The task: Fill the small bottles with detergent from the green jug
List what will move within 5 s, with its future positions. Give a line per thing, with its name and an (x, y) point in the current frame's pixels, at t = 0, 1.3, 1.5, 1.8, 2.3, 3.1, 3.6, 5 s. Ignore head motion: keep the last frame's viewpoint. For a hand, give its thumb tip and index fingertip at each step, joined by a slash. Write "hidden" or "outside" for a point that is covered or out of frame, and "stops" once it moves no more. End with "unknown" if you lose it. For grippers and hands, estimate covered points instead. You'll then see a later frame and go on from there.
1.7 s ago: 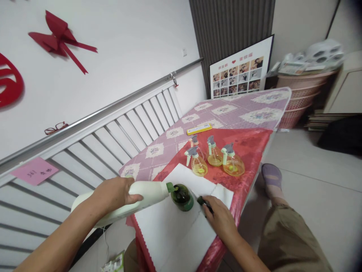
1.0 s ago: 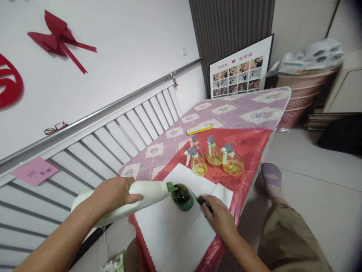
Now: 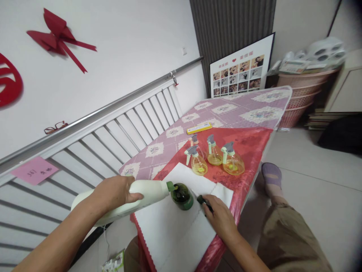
pale green detergent jug: (129, 199) (129, 205) (126, 209) (123, 198) (142, 188) stops
left hand: (140, 194)/(130, 191) (137, 200)/(131, 198) (128, 201)/(127, 199) (112, 193)/(113, 196) (132, 195)/(134, 196) (129, 208)/(121, 204) (185, 206)/(168, 190) (188, 204)/(171, 188)
right hand: (205, 204)/(201, 198) (203, 203)/(201, 198) (202, 203)/(201, 197) (202, 203)/(202, 196) (201, 202)/(202, 196) (211, 191)/(212, 186) (201, 202)/(198, 194) unknown

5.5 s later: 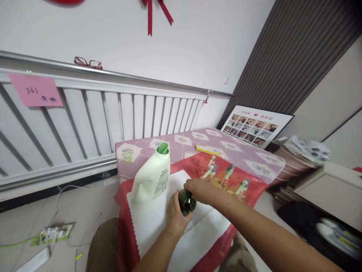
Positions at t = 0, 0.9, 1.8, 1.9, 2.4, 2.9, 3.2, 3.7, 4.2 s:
left hand: (189, 212)/(178, 190) (189, 212)/(178, 190) (189, 213)/(178, 191) (189, 213)/(178, 191) (187, 211)/(178, 191) (187, 211)/(178, 191) (188, 210)/(179, 191) (184, 209)/(178, 191) (172, 217)/(173, 201)
right hand: (193, 194)/(189, 193) (190, 193)/(187, 190) (192, 196)/(187, 182) (191, 195)/(186, 185) (186, 195)/(188, 189) (186, 193)/(190, 192) (189, 194)/(192, 186) (183, 208)/(191, 189) (182, 209)/(192, 190)

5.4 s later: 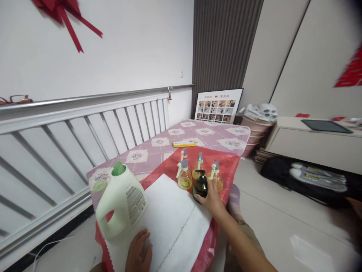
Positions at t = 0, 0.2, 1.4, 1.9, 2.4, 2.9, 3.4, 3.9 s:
right hand: (196, 193)/(203, 177) (196, 192)/(204, 177) (197, 193)/(206, 180) (193, 191)/(208, 179) (195, 191)/(205, 180) (201, 204)/(206, 191) (185, 240)/(187, 222) (184, 239)/(185, 224)

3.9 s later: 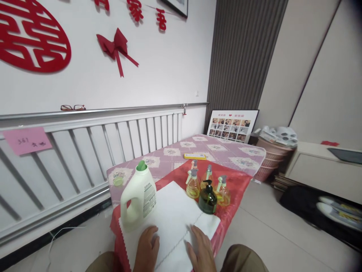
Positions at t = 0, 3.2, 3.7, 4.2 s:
right hand: (189, 243)/(191, 228) (196, 252)/(187, 242) (192, 250)/(187, 243) (195, 239)/(191, 216)

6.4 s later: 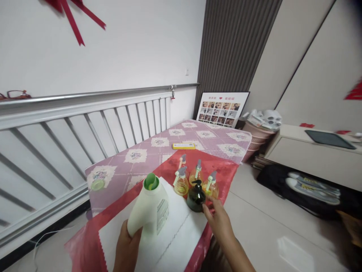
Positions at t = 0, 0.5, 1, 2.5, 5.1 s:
pale green detergent jug: (149, 210) (153, 212) (153, 213) (147, 210) (156, 204)
dark green round bottle: (196, 199) (194, 199) (194, 200) (151, 269) hidden
black pump head with tube: (197, 183) (197, 185) (199, 193) (170, 246) (164, 230)
left hand: (142, 220)/(137, 218) (150, 230)/(146, 228) (142, 237)/(132, 223) outside/(140, 251) unknown
right hand: (204, 203)/(205, 196) (198, 190)/(198, 182) (196, 195)/(196, 189) (160, 268)/(158, 226) (137, 233)/(138, 228)

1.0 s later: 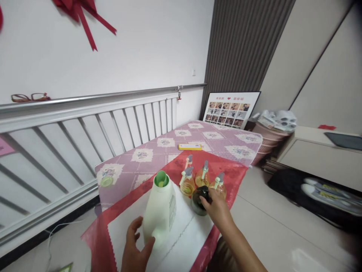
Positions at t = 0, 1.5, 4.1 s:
pale green detergent jug: (160, 211) (155, 207) (162, 202)
dark green round bottle: (200, 201) (158, 264) hidden
black pump head with tube: (206, 193) (177, 242) (171, 227)
left hand: (149, 232)/(140, 219) outside/(147, 246) unknown
right hand: (203, 195)/(203, 190) (167, 263)/(165, 223) (144, 228)/(145, 224)

